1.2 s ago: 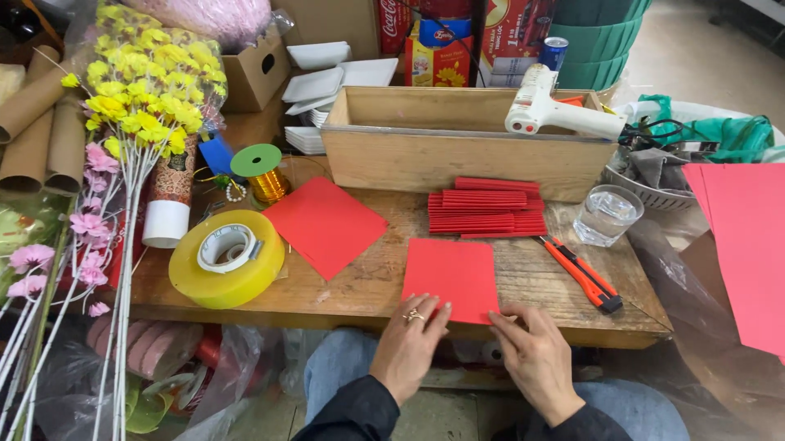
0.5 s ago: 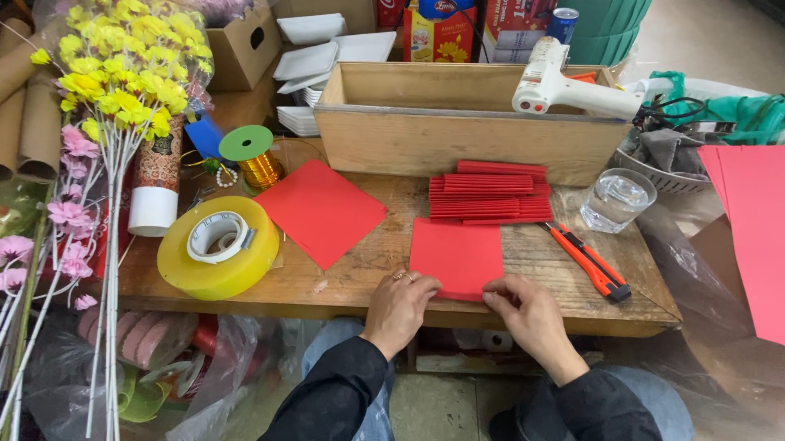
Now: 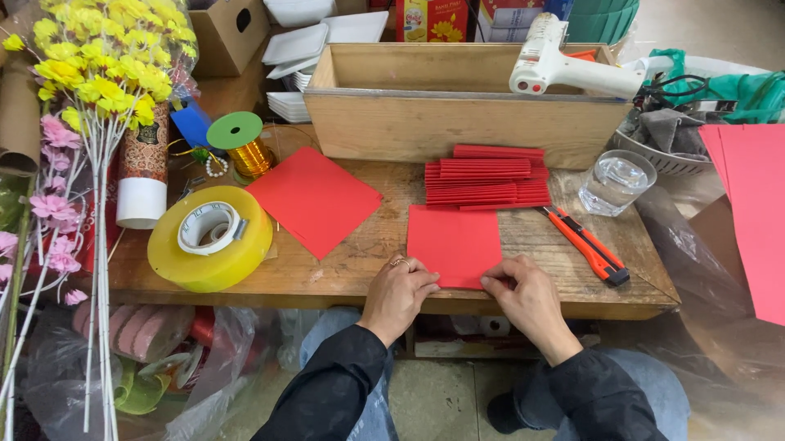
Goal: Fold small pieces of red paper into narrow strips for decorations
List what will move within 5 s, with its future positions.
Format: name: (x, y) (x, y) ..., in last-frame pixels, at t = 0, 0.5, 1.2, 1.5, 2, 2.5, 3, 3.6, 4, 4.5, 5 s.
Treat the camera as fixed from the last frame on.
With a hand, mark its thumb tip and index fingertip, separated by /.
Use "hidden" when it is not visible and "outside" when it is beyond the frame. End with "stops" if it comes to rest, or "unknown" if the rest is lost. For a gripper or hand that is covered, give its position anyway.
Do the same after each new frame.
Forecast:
small red paper square: (454, 246) (455, 246) (457, 251) (457, 249) (457, 249) (427, 271) (412, 221) (457, 251) stops
left hand: (437, 288)/(438, 285) (439, 284)/(439, 283) (434, 289)/(434, 291) (497, 343)/(490, 286) (423, 321)/(401, 282) (403, 318)/(379, 324) (405, 286)/(406, 256) (427, 296)/(441, 274) (423, 287)/(446, 277) (443, 289)/(444, 284) (444, 290)/(447, 282)
right hand: (485, 282)/(486, 277) (473, 293)/(471, 280) (504, 306)/(506, 283) (505, 311)/(507, 284) (502, 308)/(507, 285) (486, 325)/(479, 300) (512, 316)/(515, 289) (499, 297)/(494, 282) (487, 292)/(487, 287) (486, 280)/(491, 275) (485, 283)/(490, 278)

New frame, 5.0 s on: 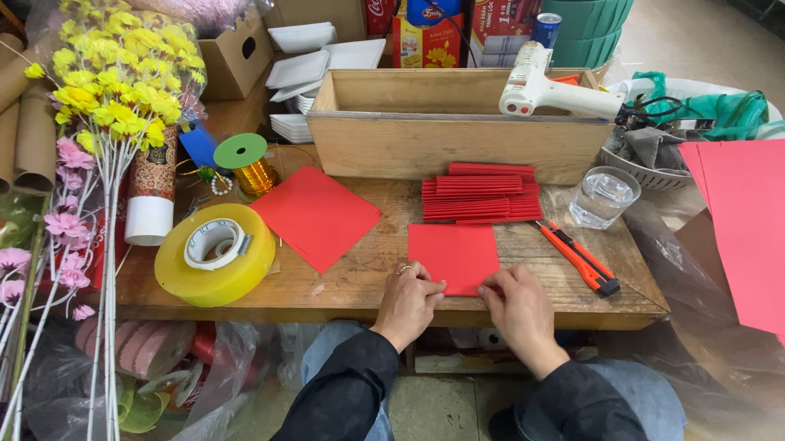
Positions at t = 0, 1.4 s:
small red paper square: (453, 260) (414, 256)
left hand: (442, 299)/(445, 291) (455, 331)/(447, 283)
right hand: (482, 290)/(486, 286) (508, 309)/(507, 287)

